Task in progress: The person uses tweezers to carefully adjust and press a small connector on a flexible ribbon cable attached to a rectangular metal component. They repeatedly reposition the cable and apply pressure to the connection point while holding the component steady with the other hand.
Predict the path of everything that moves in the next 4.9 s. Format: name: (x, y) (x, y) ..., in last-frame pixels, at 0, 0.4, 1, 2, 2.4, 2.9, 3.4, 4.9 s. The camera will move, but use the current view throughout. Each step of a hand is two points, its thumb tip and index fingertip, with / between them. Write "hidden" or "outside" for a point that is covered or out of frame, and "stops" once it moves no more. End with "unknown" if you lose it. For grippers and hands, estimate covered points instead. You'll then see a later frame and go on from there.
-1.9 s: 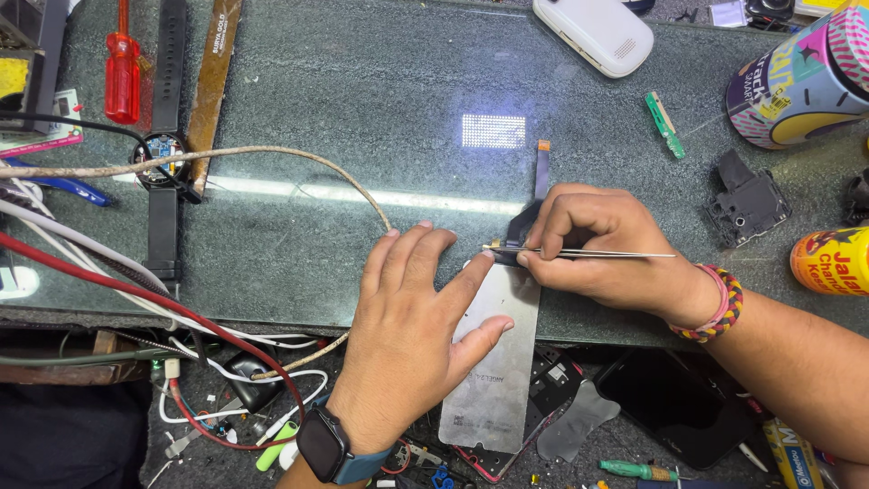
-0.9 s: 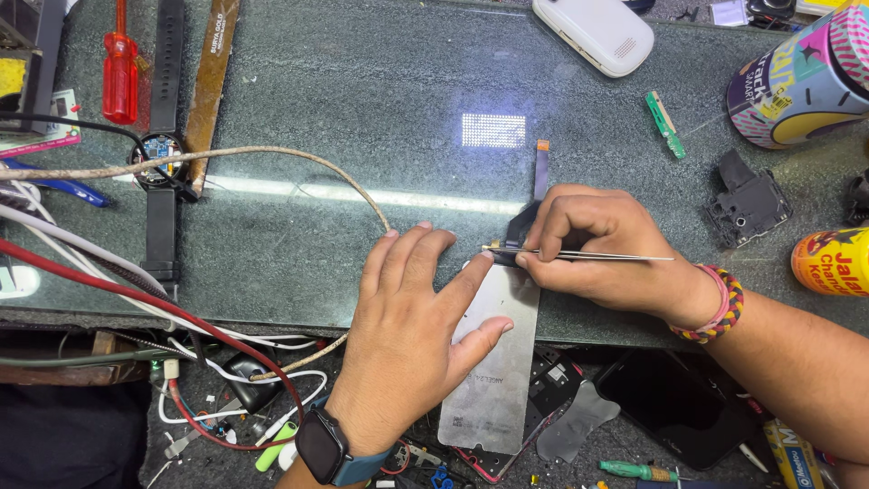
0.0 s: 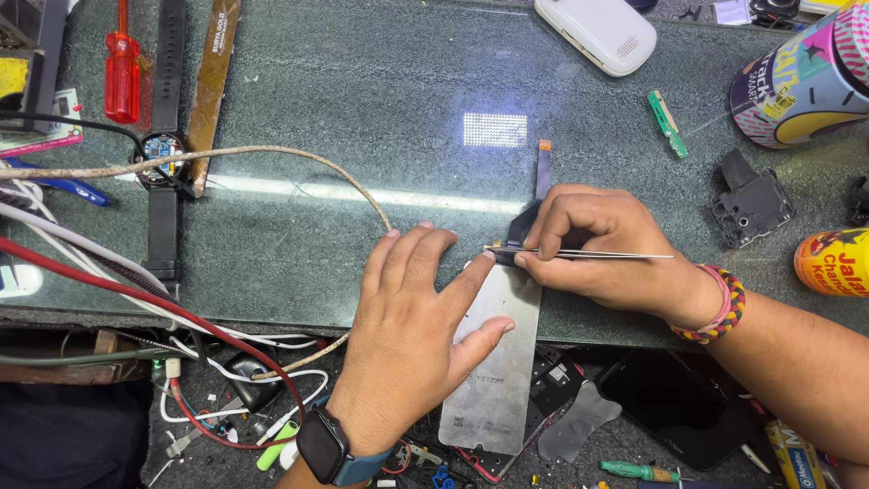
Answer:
metal tweezers: (584, 253) (588, 253) (586, 252) (574, 295) (572, 299) (578, 302) (581, 302) (597, 308)
metal-backed phone display with ribbon cable: (493, 353) (493, 353) (496, 354) (495, 353) (497, 357) (497, 359) (498, 363) (475, 357)
left hand: (507, 327)/(486, 255) (507, 327)/(487, 253) (509, 328)/(488, 255) (510, 329)/(489, 256) (509, 329)/(488, 257) (509, 331)/(488, 258) (510, 333)/(488, 262) (488, 326)/(494, 263)
right hand: (525, 267)/(556, 261) (525, 266)/(557, 262) (524, 267)/(555, 263) (542, 264)/(508, 228) (540, 270)/(494, 230) (535, 271)/(496, 246) (539, 275)/(504, 257) (533, 299)/(557, 299)

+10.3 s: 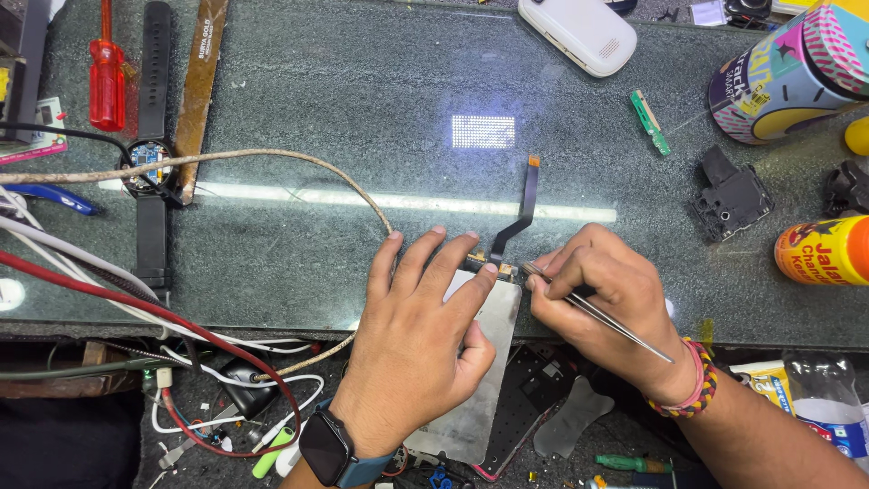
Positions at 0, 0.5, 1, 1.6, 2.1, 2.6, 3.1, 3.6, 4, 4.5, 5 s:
right hand: (528, 288)/(558, 297) (526, 297)/(559, 304) (526, 299)/(561, 304) (524, 300)/(561, 305) (524, 299)/(562, 304) (526, 297)/(562, 304) (525, 296)/(560, 303) (521, 303)/(556, 308) (522, 297)/(554, 304) (524, 301)/(558, 309) (521, 307)/(553, 309)

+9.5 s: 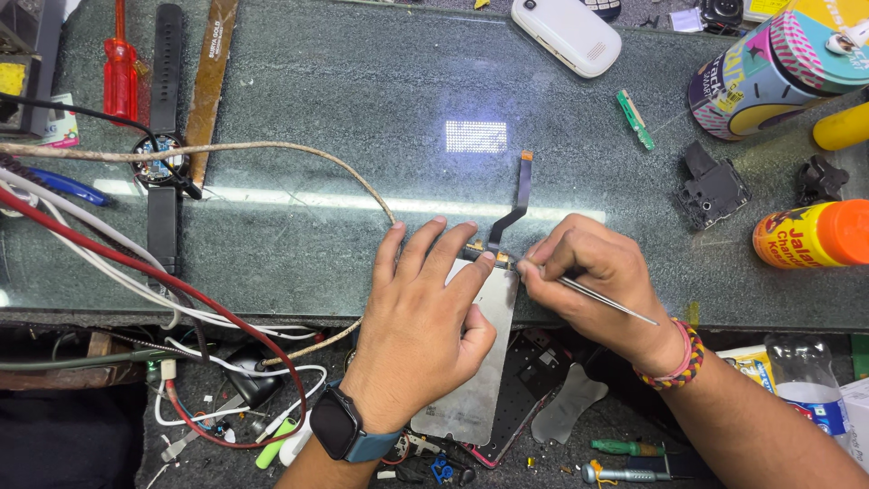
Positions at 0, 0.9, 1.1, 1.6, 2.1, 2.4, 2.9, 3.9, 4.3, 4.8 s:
metal tweezers: (582, 288) (584, 290) (586, 292) (585, 291) (580, 291) (587, 287) (648, 327) (666, 408) (668, 405) (676, 406)
right hand: (522, 274)/(555, 279) (524, 275)/(559, 281) (523, 278)/(560, 284) (523, 278)/(561, 283) (521, 276)/(552, 283) (528, 270)/(560, 279) (599, 262)/(596, 258) (624, 414)/(668, 340) (627, 410)/(667, 336) (636, 410)/(674, 342)

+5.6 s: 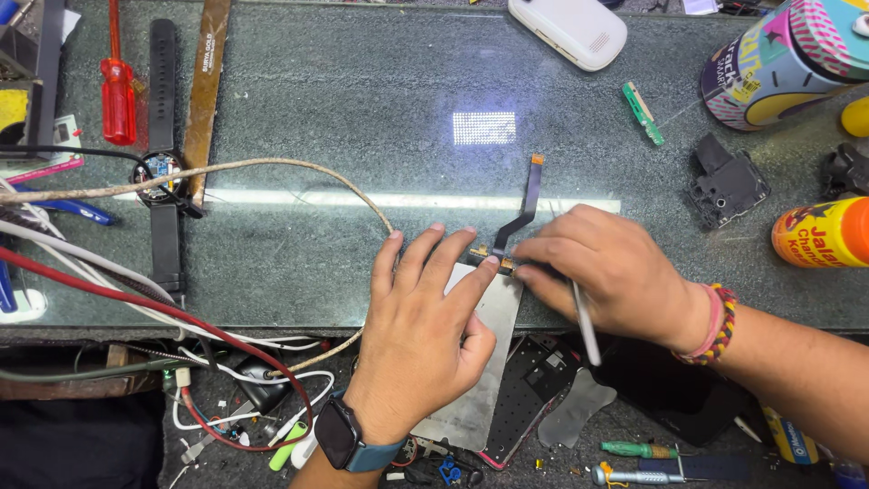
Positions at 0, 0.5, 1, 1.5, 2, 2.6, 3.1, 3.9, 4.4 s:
metal tweezers: (578, 296) (567, 276) (558, 269) (554, 265) (540, 261) (537, 257) (533, 258) (592, 226) (572, 330)
right hand: (527, 276)/(521, 250) (520, 243)/(531, 229) (515, 257)/(520, 241) (512, 265)/(518, 243) (509, 263)/(518, 246) (506, 262)/(516, 241) (505, 266)/(518, 242) (552, 209)/(543, 218) (541, 311)/(517, 274)

